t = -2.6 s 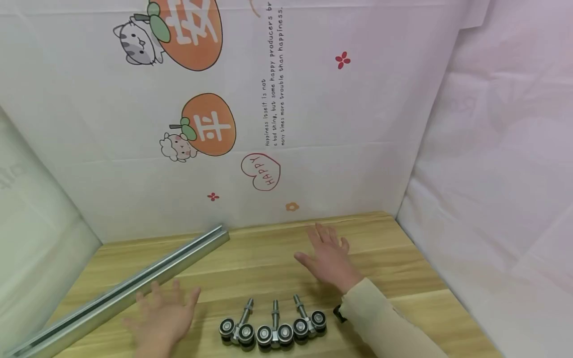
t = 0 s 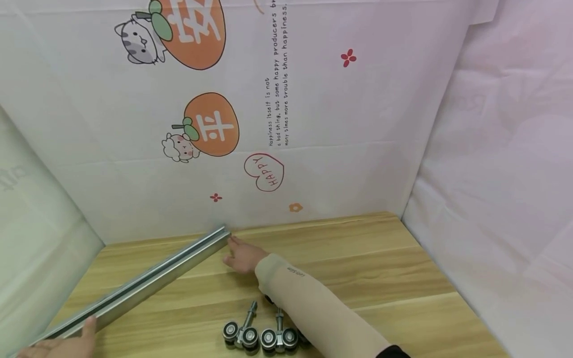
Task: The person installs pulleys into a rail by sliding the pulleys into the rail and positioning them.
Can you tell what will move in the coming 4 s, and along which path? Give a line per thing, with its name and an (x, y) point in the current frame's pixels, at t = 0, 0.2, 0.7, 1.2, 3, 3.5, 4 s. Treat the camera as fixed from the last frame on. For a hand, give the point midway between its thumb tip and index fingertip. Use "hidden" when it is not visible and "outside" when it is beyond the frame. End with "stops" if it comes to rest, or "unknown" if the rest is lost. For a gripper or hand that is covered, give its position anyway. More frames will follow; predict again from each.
long silver metal rail: (139, 288) (138, 288) (140, 288) (138, 287) (146, 293) (157, 289) (172, 283)
right hand: (231, 248) (230, 248) (228, 249) (230, 241) (229, 249) (243, 251) (257, 246)

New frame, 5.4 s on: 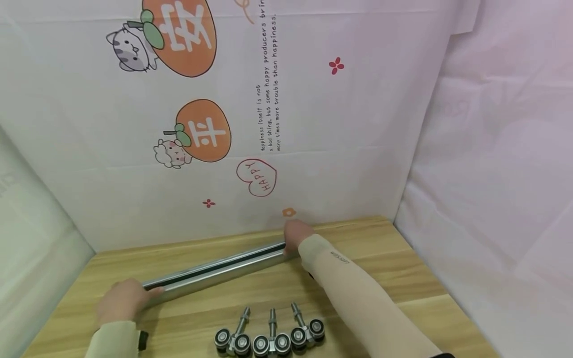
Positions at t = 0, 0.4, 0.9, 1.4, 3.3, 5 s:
long silver metal rail: (218, 271) (225, 273) (228, 277) (232, 281) (236, 285) (239, 286)
left hand: (159, 295) (167, 294) (171, 298) (173, 299) (168, 292) (167, 290)
right hand: (292, 250) (299, 254) (307, 262) (314, 270) (306, 278) (299, 317)

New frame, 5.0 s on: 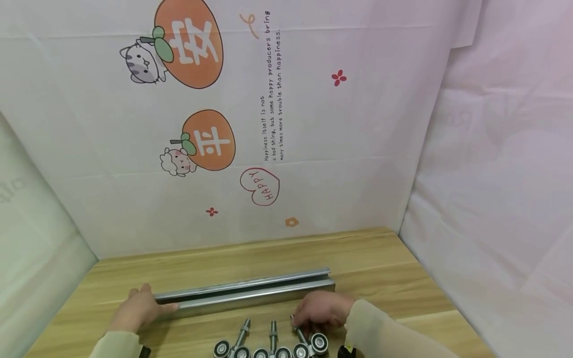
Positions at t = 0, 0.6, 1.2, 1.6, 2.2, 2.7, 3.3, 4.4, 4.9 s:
four-wheel metal pulley with bolt: (308, 343) (309, 344) (312, 340) (320, 331) (330, 322) (334, 320) (334, 328) (335, 327) (343, 320)
right hand: (301, 328) (302, 323) (307, 313) (316, 302) (328, 295) (332, 297) (333, 311) (336, 311) (343, 303)

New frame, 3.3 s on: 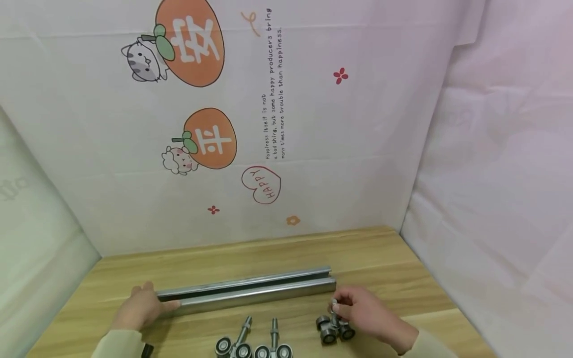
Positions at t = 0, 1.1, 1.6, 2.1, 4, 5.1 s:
four-wheel metal pulley with bolt: (335, 325) (336, 325) (344, 317) (349, 310) (348, 276) (339, 276)
right hand: (335, 309) (337, 309) (344, 300) (351, 294) (355, 264) (339, 265)

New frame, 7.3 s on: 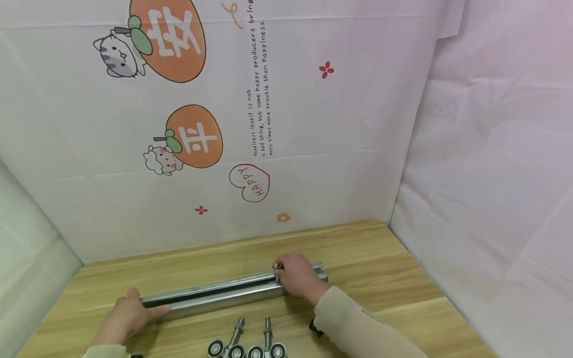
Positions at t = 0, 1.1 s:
four-wheel metal pulley with bolt: (277, 271) (226, 278)
right hand: (279, 271) (230, 282)

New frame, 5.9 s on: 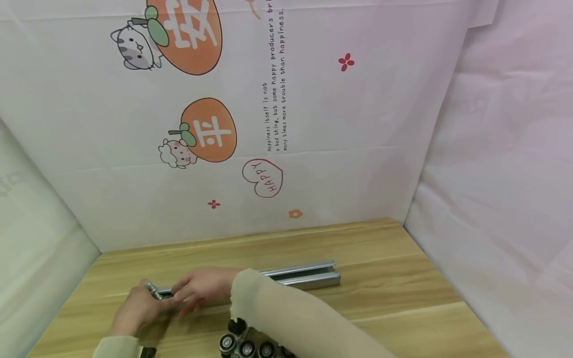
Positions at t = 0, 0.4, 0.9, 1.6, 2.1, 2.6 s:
right hand: (179, 297) (227, 303) (286, 309) (288, 319) (286, 321) (283, 323)

